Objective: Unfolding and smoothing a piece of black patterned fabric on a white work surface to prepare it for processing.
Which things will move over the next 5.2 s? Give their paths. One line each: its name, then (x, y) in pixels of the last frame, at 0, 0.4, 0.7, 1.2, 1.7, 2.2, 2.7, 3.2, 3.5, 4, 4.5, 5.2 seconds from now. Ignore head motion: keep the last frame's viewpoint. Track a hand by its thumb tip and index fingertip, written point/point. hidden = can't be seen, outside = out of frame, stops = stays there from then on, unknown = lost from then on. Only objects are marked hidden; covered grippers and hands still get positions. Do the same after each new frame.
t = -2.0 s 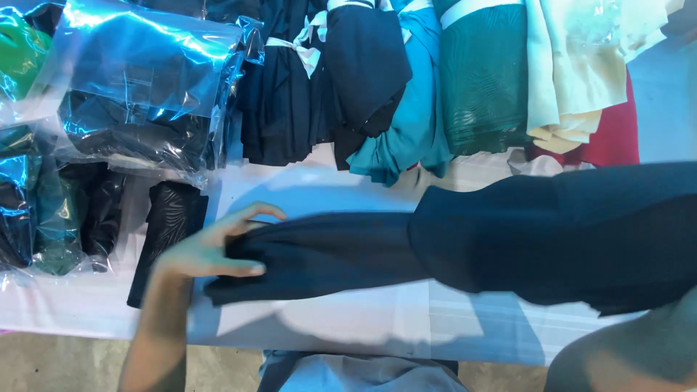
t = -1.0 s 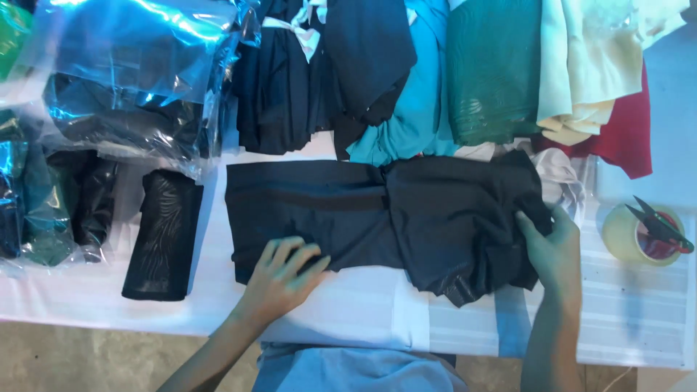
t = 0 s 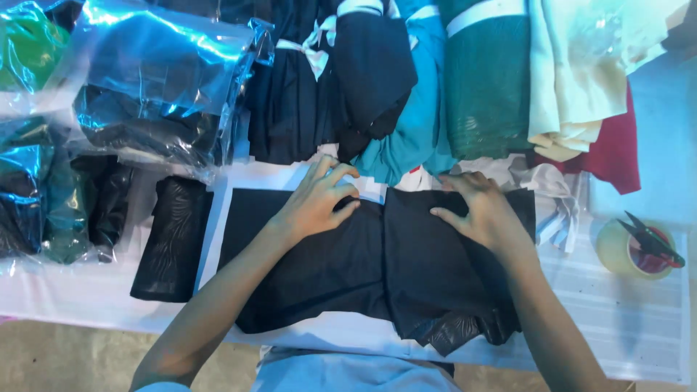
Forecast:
left hand: (356, 200)/(357, 196) (353, 194)/(354, 191) (378, 204)/(379, 196) (392, 196)/(390, 196) (409, 201)/(406, 189) (421, 204)/(422, 188) (421, 206)/(423, 191) (422, 300)/(421, 239) (319, 279)/(310, 268) (245, 268)/(238, 222) (248, 232)/(253, 204) (257, 195)/(262, 183)
right hand: (437, 209)/(438, 181) (434, 214)/(431, 194) (430, 219)/(431, 209) (438, 228)/(441, 222) (469, 192)/(491, 179) (499, 218)/(525, 217) (498, 221)/(517, 220) (409, 243)/(411, 239) (413, 244)/(407, 227) (445, 225)/(450, 216) (495, 222)/(479, 189) (497, 225)/(498, 207)

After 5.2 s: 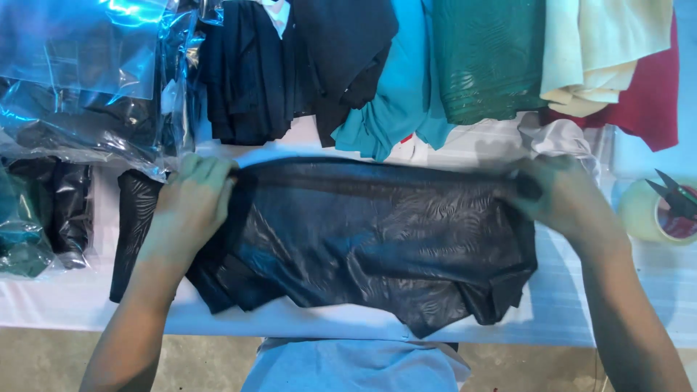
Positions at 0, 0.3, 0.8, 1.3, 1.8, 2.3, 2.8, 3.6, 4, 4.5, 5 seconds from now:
black patterned fabric: (368, 237) (373, 220) (375, 217) (375, 217) (373, 220) (369, 216) (369, 217) (367, 216) (370, 213) (370, 215) (371, 219)
left hand: (228, 182)/(232, 168) (206, 175)/(233, 149) (242, 207)/(242, 194) (223, 275)/(204, 260) (234, 306)/(226, 286) (228, 293)/(213, 290) (200, 314)/(195, 315) (220, 293)/(213, 297) (220, 267)/(210, 268) (286, 173)/(281, 141) (273, 160)/(273, 152)
right hand: (503, 194)/(506, 173) (545, 158)/(541, 141) (520, 200)/(524, 188) (543, 254)/(562, 260) (534, 242)/(541, 242) (533, 241)/(541, 242) (536, 240)/(541, 242) (531, 237)/(543, 239) (538, 226)/(547, 238) (487, 149)/(494, 127) (498, 139)/(498, 136)

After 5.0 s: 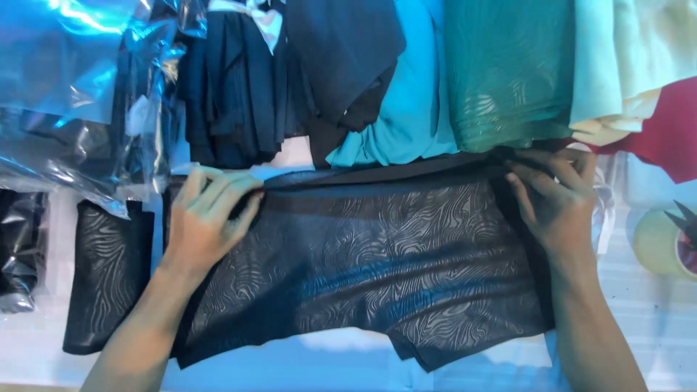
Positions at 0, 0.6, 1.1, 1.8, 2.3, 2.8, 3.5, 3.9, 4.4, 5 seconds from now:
left hand: (258, 190)/(257, 181) (253, 191)/(253, 169) (249, 193)/(248, 189) (254, 198)/(256, 197) (255, 198)/(257, 196) (255, 199)/(256, 196) (256, 198)/(257, 197) (251, 197)/(255, 190) (260, 214)/(261, 179) (256, 204)/(263, 187)
right hand: (509, 169)/(509, 166) (502, 190)/(517, 180) (505, 186)/(508, 182) (517, 166)/(528, 160) (547, 161)/(547, 154) (538, 161)/(546, 151) (550, 167)/(563, 165) (572, 189)/(556, 184) (548, 199)/(536, 183) (521, 202)/(543, 191)

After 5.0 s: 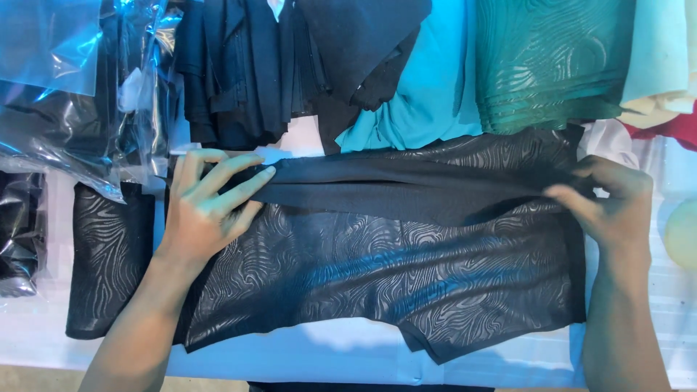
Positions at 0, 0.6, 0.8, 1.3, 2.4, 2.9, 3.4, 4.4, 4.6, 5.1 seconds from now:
left hand: (261, 188)/(269, 170) (262, 189)/(267, 170) (263, 192)/(265, 178) (272, 233)/(271, 207) (258, 174)/(255, 173) (255, 175)/(255, 161) (252, 173)/(250, 174) (267, 286)/(253, 242) (273, 230)/(261, 207) (250, 171)/(255, 147)
right hand: (545, 189)/(570, 178) (550, 220)/(571, 177) (536, 231)/(553, 198) (566, 211)/(583, 215) (552, 152)/(552, 140) (542, 161)/(554, 146) (544, 164)/(559, 159) (596, 212)/(569, 196) (588, 171)/(578, 185) (552, 161)/(558, 155)

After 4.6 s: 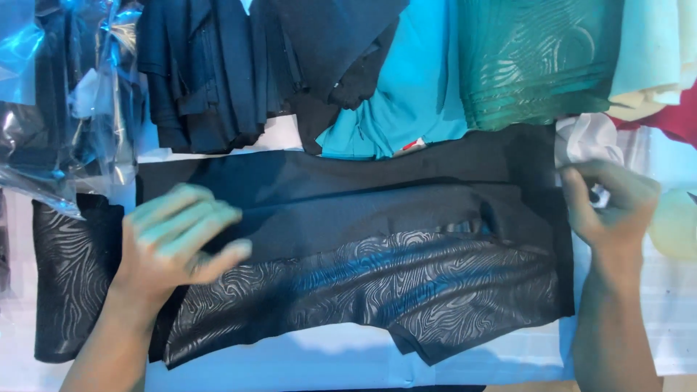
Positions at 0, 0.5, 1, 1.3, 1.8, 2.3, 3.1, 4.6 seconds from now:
black patterned fabric: (366, 242) (367, 243) (366, 249) (365, 259) (366, 244) stops
left hand: (248, 241)/(236, 216) (222, 178)/(226, 152) (209, 201)/(229, 177) (209, 204)/(229, 194) (264, 257)/(254, 210) (260, 238)/(241, 190) (255, 223)/(234, 180) (238, 217)/(218, 187)
right hand: (572, 165)/(563, 179) (536, 155)/(542, 148) (570, 191)/(573, 185) (577, 201)/(581, 198) (499, 241)/(516, 194) (492, 241)/(506, 177) (502, 169)/(522, 138) (565, 190)/(568, 165)

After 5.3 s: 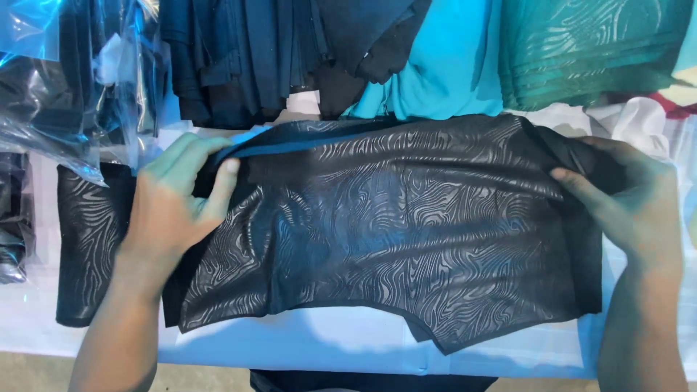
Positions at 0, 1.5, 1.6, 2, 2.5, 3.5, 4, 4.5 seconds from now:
black patterned fabric: (388, 220) (365, 262) (372, 267) (384, 234) (376, 233) (377, 215) (380, 210) (375, 210)
left hand: (233, 159)/(235, 143) (66, 259)/(37, 257) (89, 218)/(80, 192) (184, 172)/(219, 142) (382, 343)/(362, 307) (406, 306)/(411, 256) (411, 266)/(415, 257) (423, 268)/(428, 269)

